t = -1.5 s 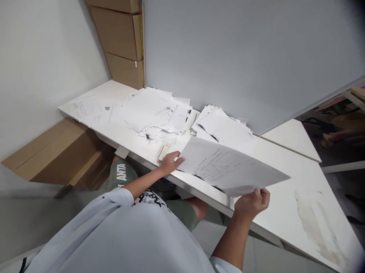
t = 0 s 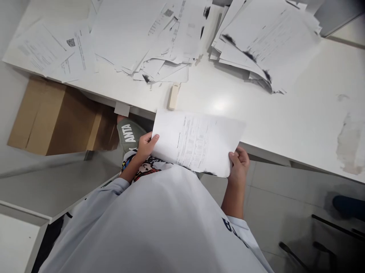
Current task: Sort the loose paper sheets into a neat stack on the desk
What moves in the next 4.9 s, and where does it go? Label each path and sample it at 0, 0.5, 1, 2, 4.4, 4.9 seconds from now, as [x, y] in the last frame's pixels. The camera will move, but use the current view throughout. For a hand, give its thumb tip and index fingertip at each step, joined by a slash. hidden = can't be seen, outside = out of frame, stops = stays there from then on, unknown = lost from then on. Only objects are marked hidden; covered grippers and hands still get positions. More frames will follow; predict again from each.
white printed sheets with black-smudged edge: [196, 143] [198, 143] [199, 141] [191, 129] [243, 28] [243, 28]
white sheets with round seal and QR code: [127, 30] [127, 30] [127, 30] [127, 30] [122, 33] [136, 53]
left hand: [160, 135]/[155, 141] [161, 132]/[157, 139] [157, 130]/[151, 140] [179, 97]/[179, 91] [131, 73]/[134, 62] [118, 73]/[123, 76]
right hand: [230, 152]/[233, 148] [230, 150]/[234, 143] [229, 149]/[233, 143] [223, 134]/[225, 131] [203, 133]/[208, 125] [182, 121]/[179, 117]

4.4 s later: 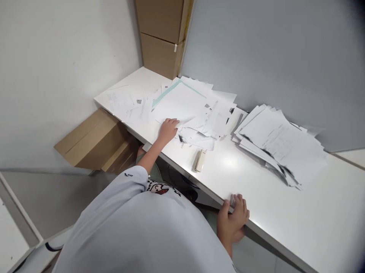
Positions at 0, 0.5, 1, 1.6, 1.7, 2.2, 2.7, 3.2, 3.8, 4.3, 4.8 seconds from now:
white sheets with round seal and QR code: [180, 106] [188, 123] [169, 136] [163, 137] [162, 138] [164, 138] [164, 138] [164, 138] [162, 138] [160, 138] [130, 129]
left hand: [176, 129]/[180, 122] [172, 131]/[172, 132] [142, 140]/[142, 136] [128, 145]/[137, 139] [131, 145]/[138, 140] [144, 148]/[142, 142] [145, 148]/[143, 143] [143, 148]/[142, 142] [141, 148]/[144, 142] [139, 149]/[144, 144] [118, 136]/[115, 129]
right hand: [227, 201]/[232, 194] [213, 185]/[209, 178] [179, 169]/[172, 168] [167, 168]/[170, 172] [165, 169]/[168, 173] [165, 168]/[168, 175] [167, 170]/[170, 176] [169, 166]/[167, 170] [167, 167]/[166, 171] [161, 169]/[158, 174] [172, 149]/[170, 145]

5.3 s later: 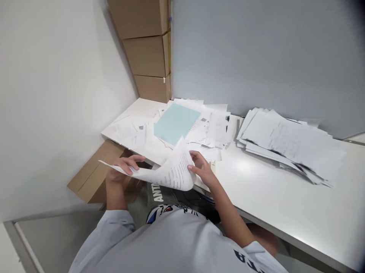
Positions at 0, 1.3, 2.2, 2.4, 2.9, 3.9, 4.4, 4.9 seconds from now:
white sheets with round seal and QR code: [163, 171] [207, 206] [269, 242] [268, 239] [259, 224] [256, 210] [295, 221] [318, 146]
left hand: [122, 173]/[130, 175] [170, 174]/[170, 172] [205, 193]/[207, 180] [204, 192]/[204, 180] [202, 182]/[197, 167] [226, 173]/[228, 165] [231, 172]/[229, 160] [198, 171]/[194, 158]
right hand: [189, 165]/[189, 154] [242, 216]/[239, 217] [304, 244]/[299, 238] [300, 240]/[295, 235] [293, 227]/[288, 221] [289, 216]/[283, 211] [336, 228]/[327, 220] [353, 146]/[357, 151]

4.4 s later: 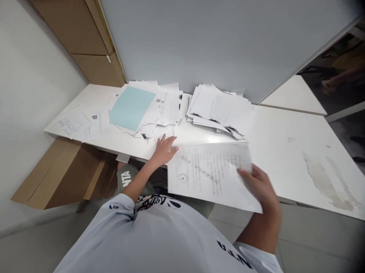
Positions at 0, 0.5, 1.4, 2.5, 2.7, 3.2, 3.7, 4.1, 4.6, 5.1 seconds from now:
white sheets with round seal and QR code: [211, 173] [229, 115] [218, 115] stops
printed form sheets with teal backing: [132, 108] [132, 108] [133, 113] [137, 130] [137, 124] [136, 119] [143, 133] [144, 144] [143, 149] [142, 153]
left hand: [177, 148]/[177, 139] [154, 153]/[151, 142] [142, 133]/[140, 126] [111, 140]/[110, 137] [112, 129]/[108, 125] [121, 126]/[112, 118] [126, 143]/[122, 134] [117, 156]/[117, 151] [123, 162]/[124, 166] [115, 169]/[118, 173]
right hand: [238, 170]/[236, 167] [251, 112]/[254, 115] [223, 174]/[219, 171] [145, 180]/[145, 181] [146, 178]/[146, 179] [157, 176]/[157, 178] [149, 177]/[149, 178] [149, 166]/[150, 164] [158, 165]/[156, 165] [164, 166]/[162, 167]

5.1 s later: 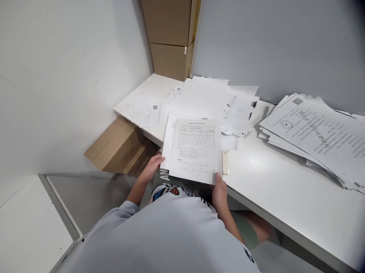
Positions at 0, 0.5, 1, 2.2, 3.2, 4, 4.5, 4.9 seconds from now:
printed form sheets with teal backing: [194, 150] [191, 150] [195, 148] [190, 144] stops
cream stapler: [225, 162] [225, 162] [225, 162] [225, 162] [220, 158] [220, 159] [227, 158] [261, 166]
left hand: [166, 157]/[165, 161] [168, 157]/[171, 156] [176, 157]/[174, 152] [168, 150]/[171, 152] [172, 156]/[174, 152] [175, 155]/[178, 155] stops
right hand: [217, 172]/[209, 171] [208, 172]/[205, 171] [208, 173]/[207, 167] [211, 166]/[214, 177] [215, 165]/[217, 165] [213, 166]/[214, 162] [227, 166]/[222, 157] [252, 171]/[255, 161]

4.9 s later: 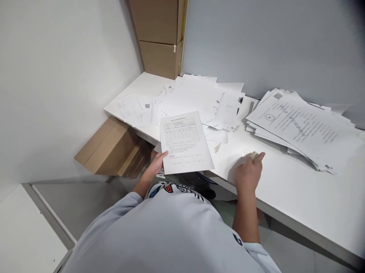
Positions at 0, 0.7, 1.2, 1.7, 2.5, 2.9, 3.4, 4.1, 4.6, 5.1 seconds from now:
printed form sheets with teal backing: [185, 143] [195, 148] [271, 213] [257, 208] [273, 202] [273, 198] [276, 204] [333, 133] [297, 130] [299, 126]
cream stapler: [250, 158] [256, 156] [256, 156] [256, 156] hidden hidden hidden [235, 160] [236, 162] [237, 163]
left hand: [170, 151]/[172, 153] [197, 164]/[197, 157] [206, 146]/[219, 154] [226, 170]/[228, 162] [279, 154]/[281, 149] [271, 158]/[273, 157] [265, 155]/[267, 153] [252, 154]/[255, 153] [250, 153]/[255, 153] [192, 123]/[186, 111]
right hand: [243, 162]/[244, 153] [242, 192]/[242, 177] [330, 248]/[321, 241] [345, 265]/[327, 243] [319, 235]/[315, 226] [311, 228]/[310, 220] [331, 235]/[331, 224] [361, 150]/outside [343, 170]/[351, 169] [298, 159]/[308, 154]

